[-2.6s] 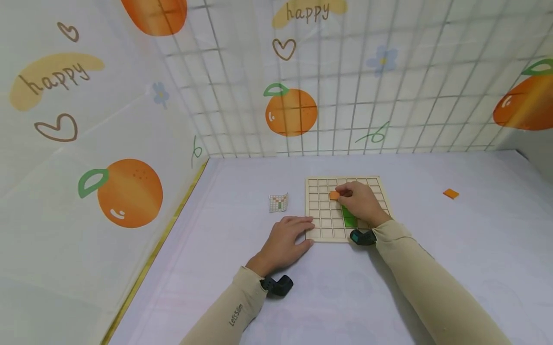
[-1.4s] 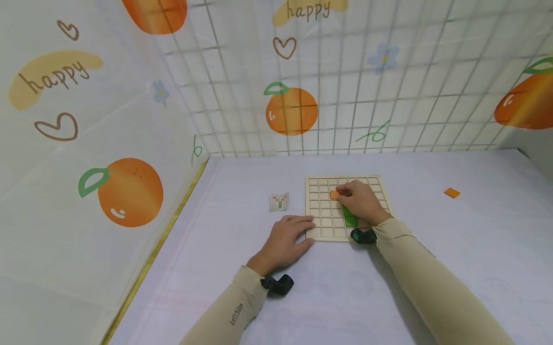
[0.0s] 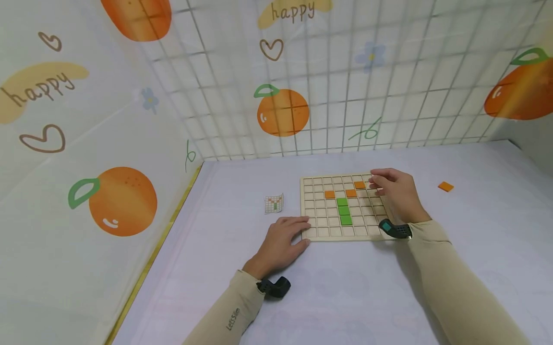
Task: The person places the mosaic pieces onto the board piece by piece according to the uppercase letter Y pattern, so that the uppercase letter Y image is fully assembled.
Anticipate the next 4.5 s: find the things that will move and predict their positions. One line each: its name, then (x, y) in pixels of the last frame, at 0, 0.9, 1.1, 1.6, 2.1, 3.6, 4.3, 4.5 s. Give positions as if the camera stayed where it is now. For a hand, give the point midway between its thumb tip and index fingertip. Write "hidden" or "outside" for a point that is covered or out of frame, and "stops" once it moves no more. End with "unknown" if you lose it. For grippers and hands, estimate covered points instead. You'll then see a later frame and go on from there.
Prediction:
orange square mosaic tile: (445, 187) (445, 187) (445, 187) (444, 186) (443, 185) (424, 178) (395, 181) (386, 183)
right hand: (370, 174) (439, 177) (454, 179) (448, 185) (447, 189) (421, 176) (392, 179) (385, 179)

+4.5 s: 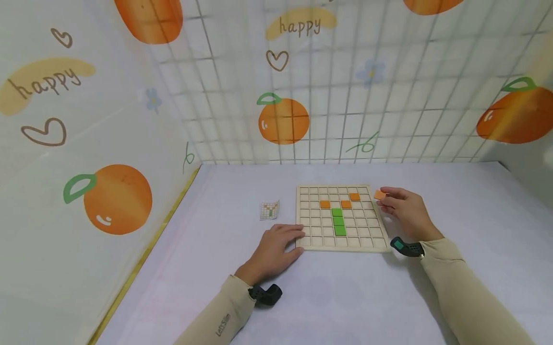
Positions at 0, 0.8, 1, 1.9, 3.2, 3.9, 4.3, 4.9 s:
orange square mosaic tile: (380, 196) (350, 192) (347, 192) (335, 191) (325, 189) (320, 192) (318, 195) (316, 195)
right hand: (379, 192) (349, 189) (346, 190) (335, 189) (323, 187) (318, 190) (316, 191) (314, 194)

